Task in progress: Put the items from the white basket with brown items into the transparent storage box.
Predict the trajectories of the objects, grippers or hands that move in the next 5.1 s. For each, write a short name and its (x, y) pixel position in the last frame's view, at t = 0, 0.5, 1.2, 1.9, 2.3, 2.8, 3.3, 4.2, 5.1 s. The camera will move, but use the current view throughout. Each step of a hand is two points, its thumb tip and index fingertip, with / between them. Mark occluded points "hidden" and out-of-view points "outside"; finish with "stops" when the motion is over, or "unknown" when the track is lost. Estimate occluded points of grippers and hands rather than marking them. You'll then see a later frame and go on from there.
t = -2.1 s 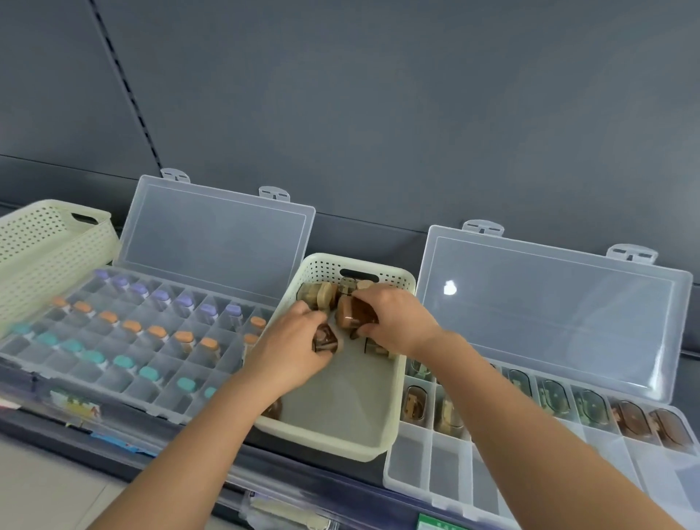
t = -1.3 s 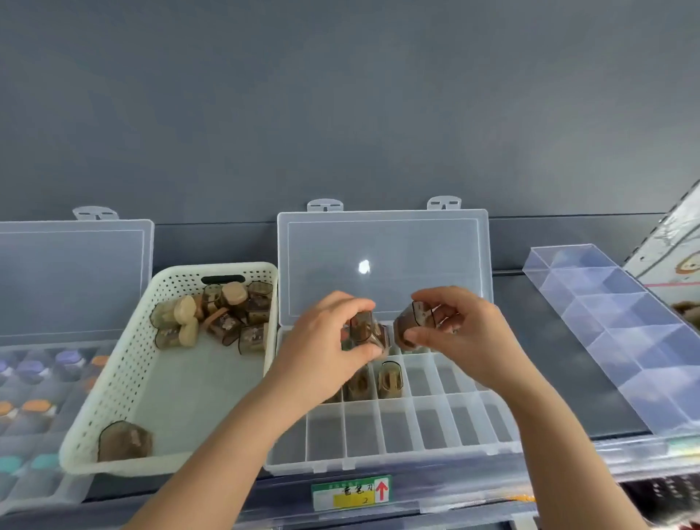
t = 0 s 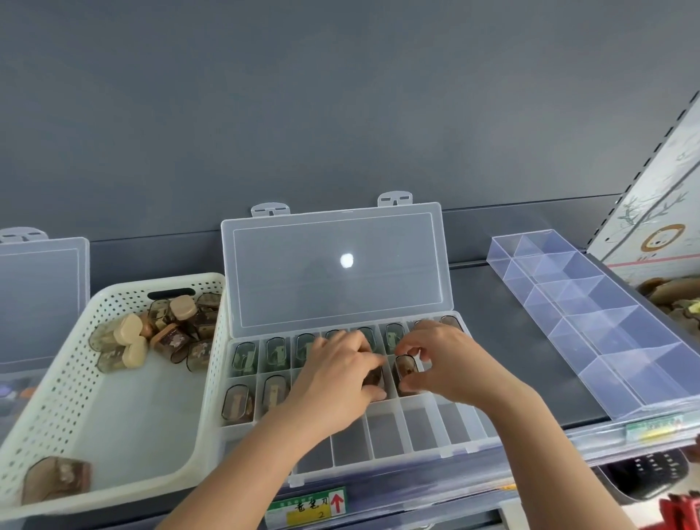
brown translucent sharpener: (56, 480) (56, 480) (92, 436) (124, 399) (178, 348) (361, 338) (439, 357) (439, 371) (438, 368)
tan translucent sharpener: hidden hidden hidden (140, 356) (208, 334) (395, 327) (476, 353) (471, 366) (458, 367)
left hand: (391, 382)/(392, 347) (219, 346)/(221, 322) (99, 457)/(124, 436) (147, 413)/(135, 372) (205, 363)/(192, 313) (383, 353)/(375, 307) (456, 372)/(451, 334) (445, 352)/(436, 323) (114, 353)/(134, 313)
right hand: (393, 380)/(390, 352) (245, 342)/(245, 325) (194, 355)/(181, 341) (163, 367)/(158, 344) (220, 349)/(216, 313) (395, 343)/(396, 307) (471, 368)/(468, 339) (448, 355)/(444, 330) (194, 326)/(181, 311)

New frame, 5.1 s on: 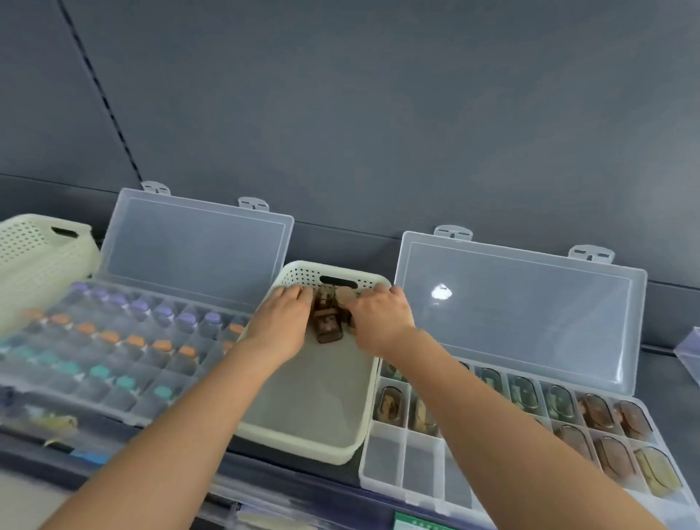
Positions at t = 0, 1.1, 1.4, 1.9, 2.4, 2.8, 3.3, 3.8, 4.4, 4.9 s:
brown translucent sharpener: (327, 323) (370, 325) (383, 362) (392, 435) (383, 450) stops
brown translucent sharpener: hidden (400, 340) (419, 390) (427, 447) (422, 460) (420, 467) stops
tan translucent sharpener: (293, 302) (293, 302) (293, 302) (293, 302) (293, 302) (293, 302) (289, 293) (285, 283) (345, 305) (472, 431)
tan translucent sharpener: (289, 323) (289, 323) (289, 323) (289, 323) (289, 323) (289, 323) (283, 329) (278, 336) (379, 330) (516, 441)
left hand: (292, 317)/(312, 289) (390, 334)/(380, 302) (400, 381)/(393, 339) (413, 449)/(406, 410) (405, 463)/(392, 420) (401, 433)/(406, 395) (284, 316)/(307, 289) (295, 294)/(290, 256) (348, 300)/(357, 268) (495, 456)/(510, 410)
right hand: (360, 317)/(349, 299) (377, 354)/(397, 321) (397, 413)/(412, 365) (402, 487)/(424, 431) (394, 488)/(419, 438) (385, 438)/(403, 408) (314, 334)/(316, 310) (272, 349)/(281, 321) (370, 348)/(377, 310) (502, 460)/(496, 411)

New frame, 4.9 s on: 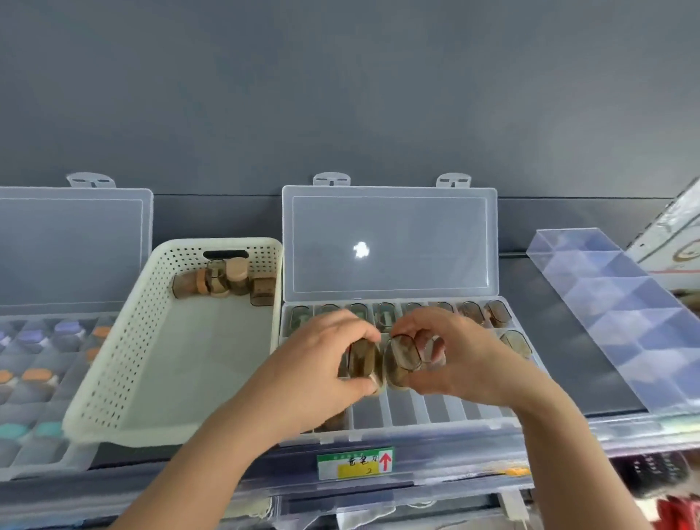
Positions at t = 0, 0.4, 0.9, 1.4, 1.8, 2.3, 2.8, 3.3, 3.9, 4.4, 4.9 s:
tan translucent sharpener: (365, 362) (373, 395) (368, 401) stops
tan translucent sharpener: (404, 358) (408, 394) (403, 397) stops
brown translucent sharpener: (190, 283) (190, 283) (190, 283) (190, 283) (197, 292) (205, 301) (199, 259) (353, 287) (460, 395) (447, 399) (449, 400)
tan translucent sharpener: (237, 274) (237, 274) (237, 274) (234, 278) (232, 280) (229, 284) (255, 251) (385, 296) (497, 385) (483, 399) (484, 403)
left hand: (387, 378)/(395, 334) (395, 409)/(404, 359) (395, 409)/(398, 364) (288, 291)/(289, 274) (190, 291)/(201, 277) (209, 312)/(202, 300) (230, 278)/(224, 242) (370, 311)/(369, 258) (460, 399)/(465, 353) (461, 401)/(451, 365) (423, 360)/(414, 334)
right hand: (396, 379)/(387, 338) (403, 407)/(388, 369) (397, 410)/(396, 378) (306, 313)/(309, 297) (242, 287)/(238, 271) (234, 293)/(227, 269) (250, 258)/(257, 233) (377, 318)/(381, 281) (488, 395)/(482, 366) (464, 411)/(466, 376) (431, 366)/(428, 342)

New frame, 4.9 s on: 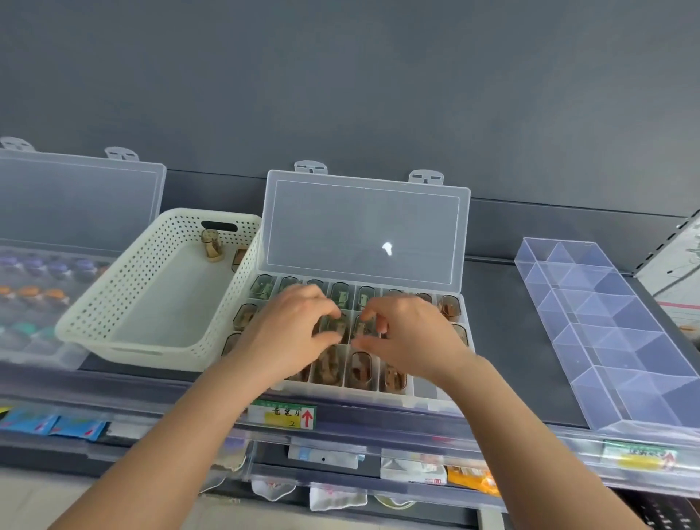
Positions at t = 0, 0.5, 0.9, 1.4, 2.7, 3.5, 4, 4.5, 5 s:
tan translucent sharpener: (211, 245) (212, 247) (213, 248) (204, 241) (429, 366) (423, 376) (427, 381) stops
brown translucent sharpener: (238, 259) (238, 259) (233, 256) (226, 253) (462, 363) (459, 380) stops
left hand: (344, 330)/(346, 308) (209, 260)/(214, 241) (205, 255)/(213, 236) (206, 245)/(203, 226) (441, 370)/(454, 326) (431, 380)/(439, 342) (320, 312)/(320, 278) (120, 296)/(106, 268) (85, 277)/(103, 257)
right hand: (349, 335)/(357, 317) (222, 263)/(234, 255) (236, 254)/(232, 250) (231, 249)/(230, 238) (457, 382)/(457, 346) (451, 385)/(454, 360) (343, 325)/(349, 295) (198, 290)/(233, 273) (223, 279)/(234, 266)

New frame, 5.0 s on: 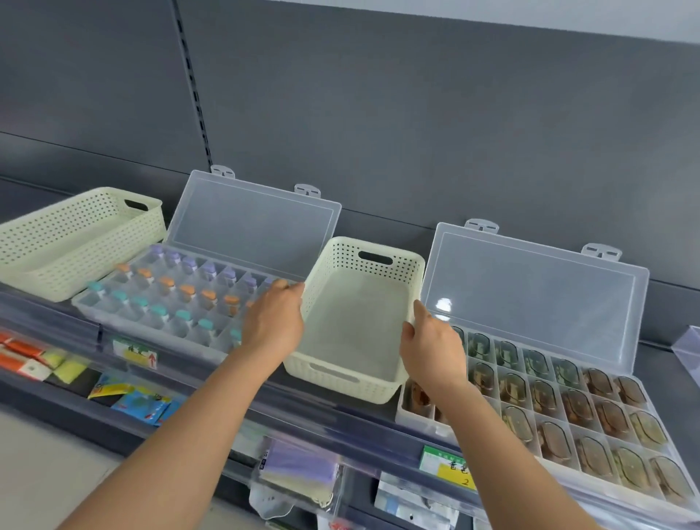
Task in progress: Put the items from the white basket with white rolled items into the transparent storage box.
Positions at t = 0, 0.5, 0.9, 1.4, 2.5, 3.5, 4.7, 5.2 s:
white perforated basket: (352, 319) (326, 289) (166, 272) (8, 234) (45, 218) (79, 234) stops
left hand: (291, 296)/(301, 280) (241, 270)/(247, 249) (56, 261)/(70, 238) outside outside outside outside outside
right hand: (411, 320)/(415, 309) (393, 280)/(389, 275) (237, 255)/(242, 264) (71, 218)/(60, 227) (75, 211)/(66, 217) outside outside outside

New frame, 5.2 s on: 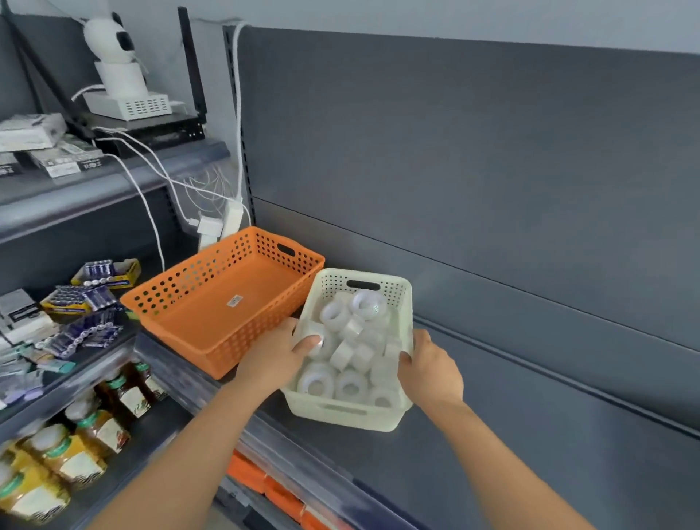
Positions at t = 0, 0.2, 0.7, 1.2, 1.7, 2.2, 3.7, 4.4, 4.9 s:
white basket of tape rolls: (352, 350) (361, 355) (465, 416) outside hidden hidden hidden hidden hidden
left hand: (318, 334)/(309, 333) (326, 370)/(326, 332) (394, 413)/(429, 377) outside unknown
right hand: (409, 351)/(409, 345) (425, 364)/(417, 357) (579, 474)/(561, 464) outside unknown

